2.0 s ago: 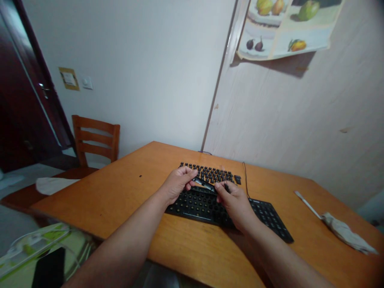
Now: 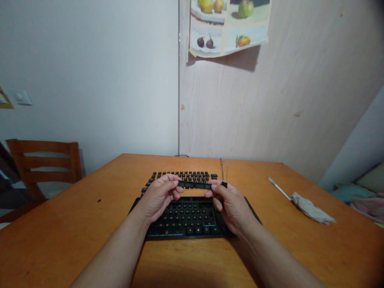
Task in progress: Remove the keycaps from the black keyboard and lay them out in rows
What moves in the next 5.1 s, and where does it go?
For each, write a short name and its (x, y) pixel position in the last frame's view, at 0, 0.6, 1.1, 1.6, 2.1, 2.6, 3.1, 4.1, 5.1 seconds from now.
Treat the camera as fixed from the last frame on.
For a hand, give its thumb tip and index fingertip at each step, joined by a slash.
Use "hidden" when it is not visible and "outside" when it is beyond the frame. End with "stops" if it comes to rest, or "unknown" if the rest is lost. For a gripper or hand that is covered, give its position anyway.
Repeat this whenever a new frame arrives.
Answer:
wire keycap puller with black handle: (225, 184) (224, 184) (225, 184) (225, 184) (226, 184) (225, 185) (222, 187) (217, 188) (216, 188)
left hand: (179, 183)/(179, 181) (180, 184)/(179, 183) (180, 184)/(178, 183) (180, 185)/(182, 183) (182, 186)/(183, 183) (182, 187)/(183, 184) (188, 187)/(187, 186) (188, 189)/(188, 191) (190, 189)/(189, 188)
right hand: (214, 185)/(210, 183) (214, 189)/(210, 185) (214, 187)/(210, 186) (213, 185)/(212, 183) (212, 186)/(212, 184) (212, 185)/(213, 183) (209, 187)/(210, 186) (205, 189)/(207, 190) (208, 186)/(206, 195)

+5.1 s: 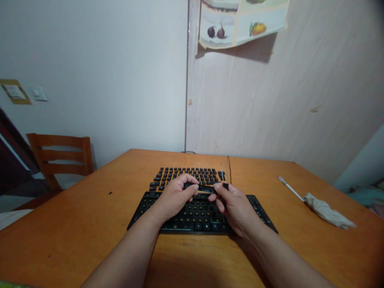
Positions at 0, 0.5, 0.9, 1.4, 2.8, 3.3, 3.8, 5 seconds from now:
long black spacebar keycap: (204, 189) (203, 187) (204, 186) (202, 185) (203, 184) (203, 184) (201, 183) (192, 185)
wire keycap puller with black handle: (226, 186) (228, 185) (228, 185) (228, 185) (228, 186) (227, 187) hidden (214, 188)
left hand: (198, 186)/(197, 185) (196, 181)/(196, 184) (192, 181)/(194, 179) (188, 176)/(192, 178) (192, 183)/(193, 181) (193, 182)/(193, 181) (190, 177)/(188, 178) (186, 175)/(185, 178)
right hand: (217, 183)/(214, 192) (215, 185)/(214, 188) (214, 188)/(214, 182) stops

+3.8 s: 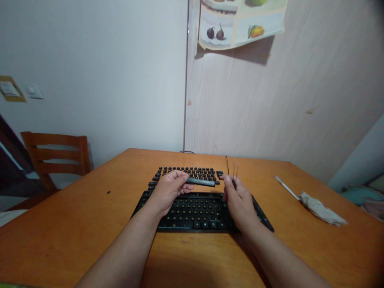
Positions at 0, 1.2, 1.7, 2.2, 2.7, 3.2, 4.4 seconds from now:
long black spacebar keycap: (200, 182) (191, 183) (189, 183) (182, 185) stops
wire keycap puller with black handle: hidden (213, 187) (208, 180) (198, 180) (197, 182) (197, 182) (217, 166)
left hand: (190, 176)/(187, 178) (185, 174)/(184, 177) (157, 160)/(159, 166) (155, 160)/(157, 165) (157, 160)/(157, 166) (157, 161)/(158, 166) (162, 163)/(163, 167)

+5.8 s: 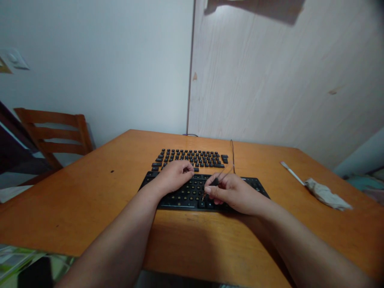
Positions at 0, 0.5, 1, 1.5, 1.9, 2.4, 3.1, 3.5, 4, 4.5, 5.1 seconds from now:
wire keycap puller with black handle: (216, 182) (213, 187) (209, 188) (208, 187) (210, 184) (208, 189) (209, 185) (206, 185) (202, 193) (204, 197) (221, 181)
right hand: (206, 189)/(207, 193) (204, 199)/(206, 201) (203, 199)/(204, 201) (200, 200)/(203, 201) (200, 195)/(204, 196) (201, 202)/(203, 202) (201, 197)/(204, 197) (198, 195)/(200, 194) (198, 210)/(203, 202) (198, 202)/(198, 197) (207, 179)/(204, 190)

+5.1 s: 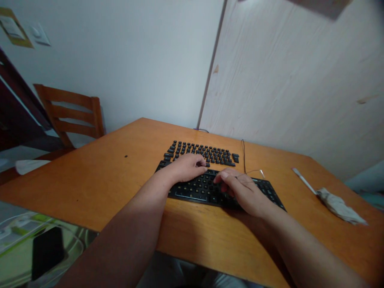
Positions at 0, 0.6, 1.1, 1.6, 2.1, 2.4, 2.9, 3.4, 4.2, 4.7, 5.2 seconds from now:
wire keycap puller with black handle: (236, 178) (234, 182) (231, 190) (231, 188) (229, 186) (230, 188) (230, 191) (231, 190) (230, 191) (229, 189) (229, 187)
right hand: (223, 174)/(217, 185) (220, 188)/(219, 190) (218, 195)/(216, 200) (217, 195)/(214, 197) (217, 191)/(214, 194) (218, 195)/(215, 196) (218, 198)/(213, 200) (214, 194)/(214, 198) (217, 196)/(213, 202) (215, 194)/(212, 197) (215, 193)/(212, 195)

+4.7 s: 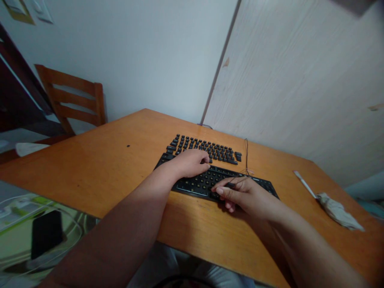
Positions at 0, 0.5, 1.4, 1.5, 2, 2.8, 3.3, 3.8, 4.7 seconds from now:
wire keycap puller with black handle: (232, 186) (231, 184) (231, 185) (231, 185) (229, 188) (227, 181) (234, 183) (251, 170) (240, 162)
small black keycap: (214, 194) (214, 194) (214, 194) (214, 194) (214, 194) (213, 190) (218, 189) (226, 172) (222, 167)
left hand: (209, 167)/(208, 167) (209, 167)/(208, 166) (209, 167)/(208, 167) (209, 167)/(208, 167) (209, 167)/(208, 166) (209, 167)/(208, 167) (209, 168)/(207, 167) (220, 170)/(222, 171) (215, 166)/(216, 163)
right hand: (218, 190)/(213, 193) (218, 189)/(213, 191) (220, 192)/(218, 200) (219, 192)/(217, 199) (217, 194)/(214, 200) (212, 184)/(216, 188) (219, 183)/(223, 189) (234, 166)/(237, 175) (232, 159)/(225, 160)

